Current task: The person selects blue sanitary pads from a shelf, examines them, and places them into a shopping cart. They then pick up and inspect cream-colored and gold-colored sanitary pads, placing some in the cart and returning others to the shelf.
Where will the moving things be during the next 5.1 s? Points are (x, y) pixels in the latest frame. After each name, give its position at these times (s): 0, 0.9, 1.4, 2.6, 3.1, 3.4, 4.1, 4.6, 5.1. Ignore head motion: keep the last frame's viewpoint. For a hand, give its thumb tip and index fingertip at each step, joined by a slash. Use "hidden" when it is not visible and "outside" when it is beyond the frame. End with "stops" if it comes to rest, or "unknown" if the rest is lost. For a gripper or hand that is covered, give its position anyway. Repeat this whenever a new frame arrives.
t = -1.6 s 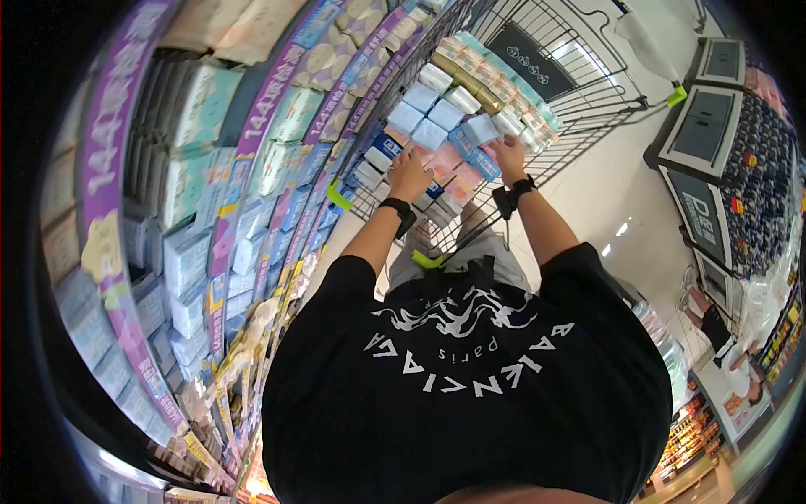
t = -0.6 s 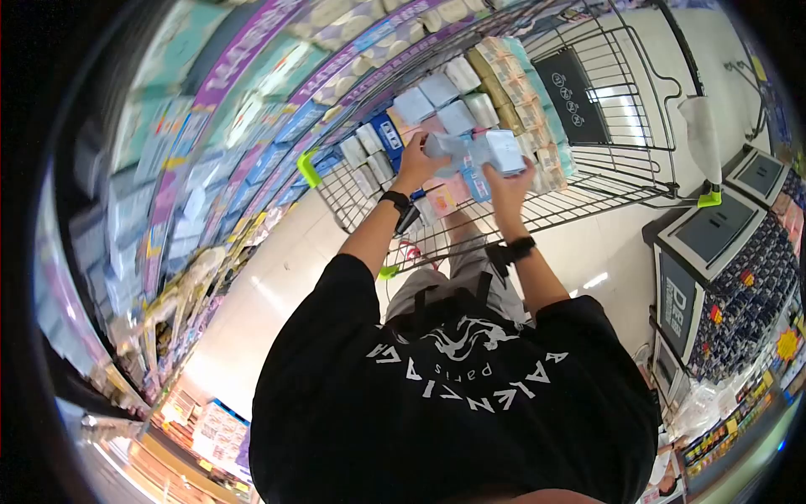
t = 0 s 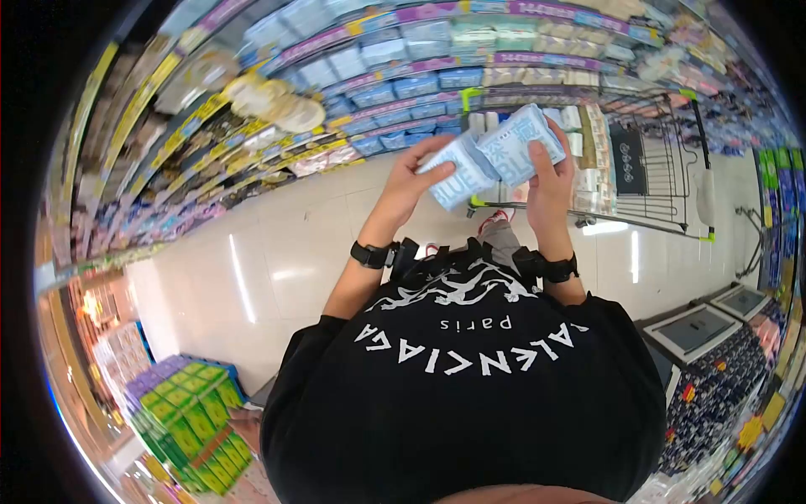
light blue sanitary pad pack: (456, 173) (327, 253) (328, 280) (316, 288) (305, 285) (297, 278) (254, 266) (236, 140) (139, 50)
light blue sanitary pad pack: (521, 144) (386, 213) (392, 265) (378, 271) (367, 269) (351, 264) (307, 208) (292, 101) outside
left hand: (451, 165)/(450, 137) (361, 272)/(301, 227) (355, 301)/(311, 254) (321, 317)/(309, 268) (313, 311)/(316, 277) (307, 300)/(309, 273) (264, 290)/(236, 240) (208, 155)/(234, 128) (151, 47)/(127, 57)
right hand: (534, 142)/(543, 118) (400, 242)/(408, 182) (403, 280)/(399, 222) (382, 303)/(403, 220) (362, 302)/(382, 233) (350, 296)/(366, 233) (311, 243)/(319, 175) (299, 97)/(301, 83) unknown

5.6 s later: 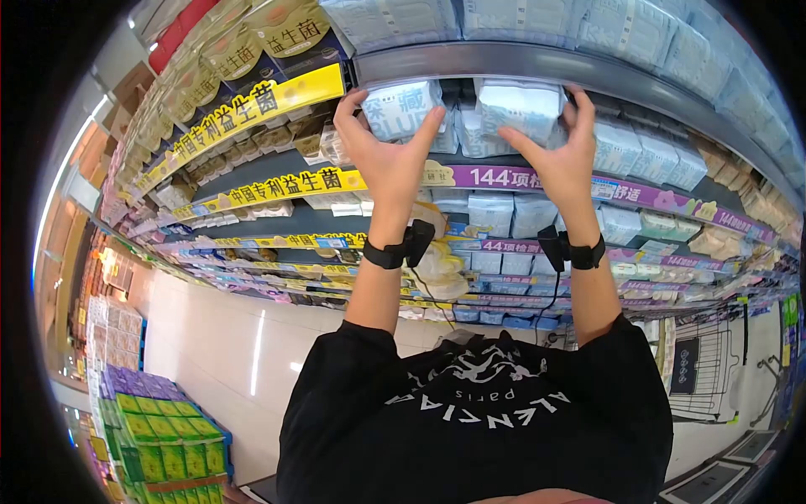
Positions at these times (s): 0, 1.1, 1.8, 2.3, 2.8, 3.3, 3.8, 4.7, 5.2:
light blue sanitary pad pack: (402, 111) (413, 93) stops
light blue sanitary pad pack: (519, 113) (488, 87) stops
light blue sanitary pad pack: (623, 331) (623, 331) (623, 331) (623, 331) (623, 331) (623, 331) (623, 331) (623, 338) (646, 365)
light blue sanitary pad pack: (635, 351) (635, 351) (635, 351) (635, 351) (635, 351) (635, 351) (635, 351) (633, 350) (671, 372)
left hand: (440, 113)/(367, 91) (434, 172)/(375, 141) (467, 332)/(479, 302) (468, 377)/(489, 355) (535, 412)/(554, 391) (594, 417)/(608, 398) (645, 362)/(653, 344) (630, 347)/(633, 324) (662, 373)/(658, 344)
right hand: (509, 128)/(563, 84) (542, 188)/(554, 167) (521, 345)/(528, 335) (511, 420)/(522, 411) (576, 456)/(587, 447) (625, 441)/(633, 433) (644, 400)/(651, 391) (635, 354)/(645, 345) (683, 373)/(687, 355)

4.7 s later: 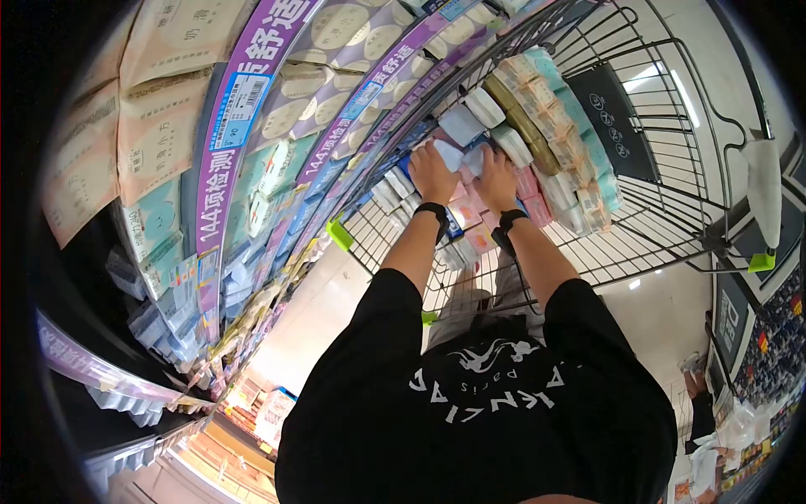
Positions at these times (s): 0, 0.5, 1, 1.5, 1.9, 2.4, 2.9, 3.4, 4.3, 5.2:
light blue sanitary pad pack: (446, 155) (414, 293) (352, 445) (362, 478) (359, 480) (362, 480) (348, 468) (354, 469) (366, 467) (362, 474)
light blue sanitary pad pack: (476, 160) (460, 299) (383, 449) (377, 477) (383, 483) (375, 495) (370, 481) (377, 476) (378, 486) (384, 489)
left hand: (458, 171)/(428, 141) (424, 323)/(393, 263) (336, 465)/(335, 441) (383, 494)/(334, 478) (376, 494)/(338, 482) (373, 494)/(342, 479) (363, 483)/(340, 469) (371, 485)/(348, 472) (366, 480)/(345, 466) (362, 487)/(347, 474)
right hand: (473, 178)/(484, 148) (460, 328)/(469, 266) (383, 480)/(369, 453) (375, 503)/(360, 485) (393, 494)/(364, 494) outside (380, 498)/(370, 493) (381, 494)/(369, 481) (376, 500)/(361, 495) outside/(370, 500)

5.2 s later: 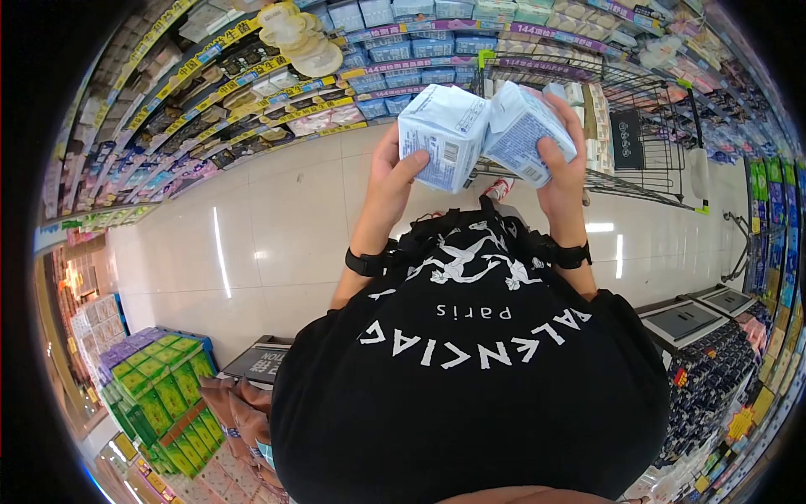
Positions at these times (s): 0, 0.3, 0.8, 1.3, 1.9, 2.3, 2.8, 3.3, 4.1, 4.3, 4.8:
light blue sanitary pad pack: (442, 136) (440, 131) (441, 119) (431, 133) (367, 123) (362, 102) (334, 18) outside hidden hidden hidden
light blue sanitary pad pack: (528, 132) (525, 135) (513, 124) (496, 123) (481, 98) (428, 71) (398, 7) hidden hidden hidden hidden
left hand: (424, 150)/(422, 114) (406, 136)/(421, 115) (404, 132)/(450, 121) (394, 140)/(433, 128) (372, 147)/(327, 109) (377, 128)/(330, 82) (335, 34)/(309, 9) unknown
right hand: (539, 139)/(546, 99) (565, 127)/(538, 101) (554, 125)/(504, 117) (530, 125)/(481, 123) (487, 111)/(506, 73) (451, 81)/(454, 42) (403, 1)/outside unknown

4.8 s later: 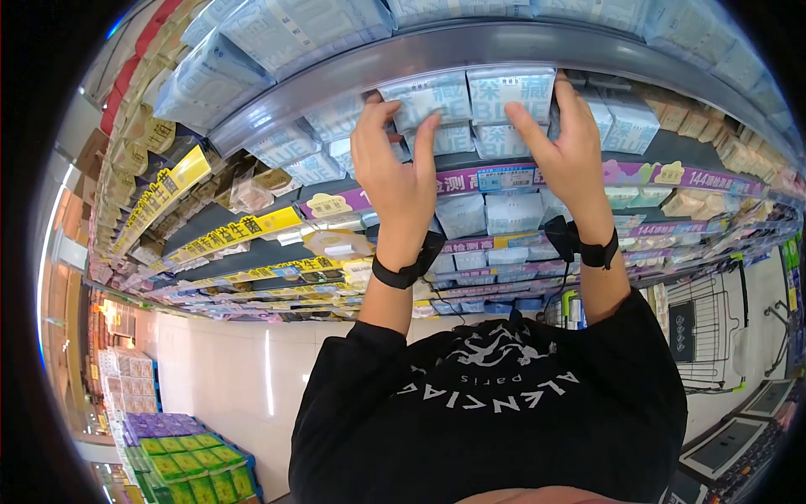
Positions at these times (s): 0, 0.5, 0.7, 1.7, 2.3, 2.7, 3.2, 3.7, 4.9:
light blue sanitary pad pack: (623, 304) (623, 304) (623, 304) (623, 304) (623, 304) (623, 304) (623, 304) (618, 304) outside
left hand: (430, 120)/(392, 99) (425, 122)/(413, 97) (441, 132)/(422, 104) (446, 299)/(449, 279) (473, 376)/(488, 355) (516, 385)/(529, 360) (577, 386)/(570, 369) (557, 415)/(542, 394) outside
right hand: (510, 110)/(544, 69) (508, 106)/(543, 71) (534, 127)/(551, 92) (528, 317)/(534, 300) (605, 458)/(611, 451) (589, 409)/(594, 399) (627, 306)/(635, 297) (611, 310)/(627, 303) outside

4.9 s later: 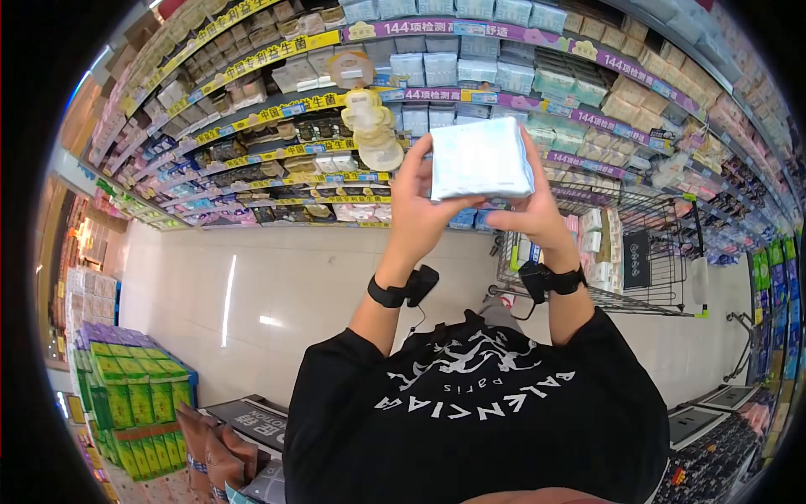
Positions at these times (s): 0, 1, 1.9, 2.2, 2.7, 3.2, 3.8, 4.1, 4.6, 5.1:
light blue sanitary pad pack: (480, 160) (424, 228) (443, 132) (451, 102) (470, 79) (492, 51) outside outside outside hidden
left hand: (482, 197)/(442, 134) (431, 251)/(388, 194) (432, 156)/(419, 132) (458, 125)/(453, 110) (442, 76)/(470, 82) (479, 55)/(475, 46) (524, 16)/outside (518, 19)/outside (506, 35)/(506, 17) (465, 169)/(476, 162)
right hand: (484, 214)/(512, 122) (436, 262)/(437, 197) (458, 116)/(469, 99) (466, 89)/(461, 80) (491, 87)/(491, 77) (488, 66)/(519, 46) (510, 12)/(553, 4) (507, 6)/outside (517, 11)/(535, 3) (542, 159)/(549, 158)

